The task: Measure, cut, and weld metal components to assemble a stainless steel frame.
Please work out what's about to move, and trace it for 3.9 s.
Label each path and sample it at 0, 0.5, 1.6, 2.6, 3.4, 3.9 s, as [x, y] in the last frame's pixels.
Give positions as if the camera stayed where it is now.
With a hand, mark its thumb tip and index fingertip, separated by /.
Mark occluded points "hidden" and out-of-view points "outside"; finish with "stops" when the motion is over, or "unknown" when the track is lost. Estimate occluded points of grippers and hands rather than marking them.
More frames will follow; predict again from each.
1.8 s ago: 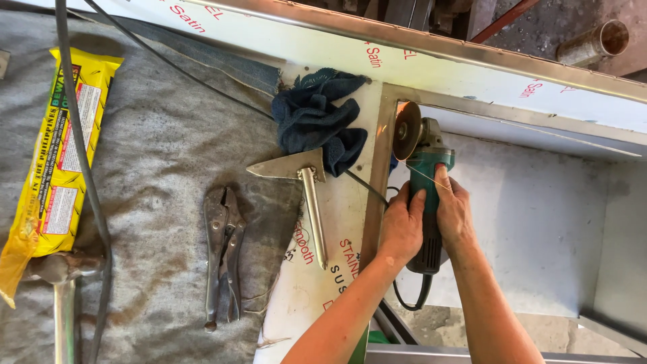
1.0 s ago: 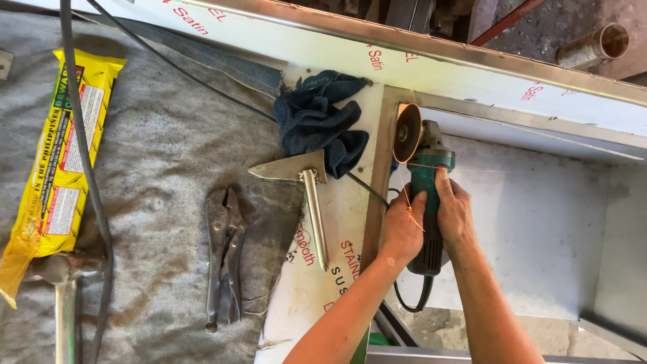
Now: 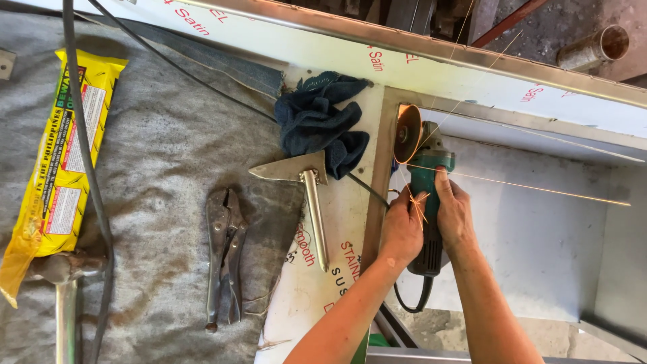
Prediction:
teal angle grinder with cutting disc: [427, 188] [426, 189] [425, 190] [343, 240] [325, 253] [319, 247]
thin metal offcut strip: [529, 131] [529, 131] [529, 131] [529, 131] [463, 219] [471, 210]
left hand: [422, 193]/[419, 189] [421, 194]/[419, 188] [421, 194]/[418, 188] [380, 284]/[355, 254] [364, 292]/[340, 269] [355, 287]/[333, 264]
right hand: [444, 171]/[424, 183] [442, 172]/[423, 183] [443, 173]/[422, 183] [522, 152]/[531, 156] [454, 235]/[450, 232] [466, 222]/[464, 224]

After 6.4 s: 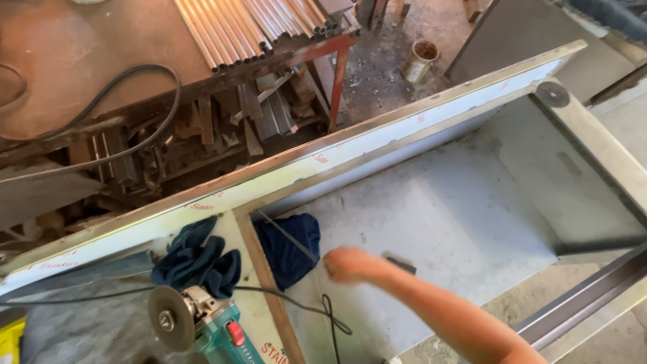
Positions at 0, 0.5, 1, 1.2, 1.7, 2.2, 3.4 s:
teal angle grinder with cutting disc: hidden hidden outside [245, 349] [339, 305] [339, 277] [314, 266]
thin metal offcut strip: [334, 269] [346, 257] [401, 242] [396, 247] [378, 261] stops
right hand: [337, 269]/[336, 266] [341, 258]/[345, 259] [382, 244]/[379, 243] [360, 262]/[362, 245] [345, 297]/[317, 282] [329, 255]/[326, 262] [314, 239]/[300, 256]

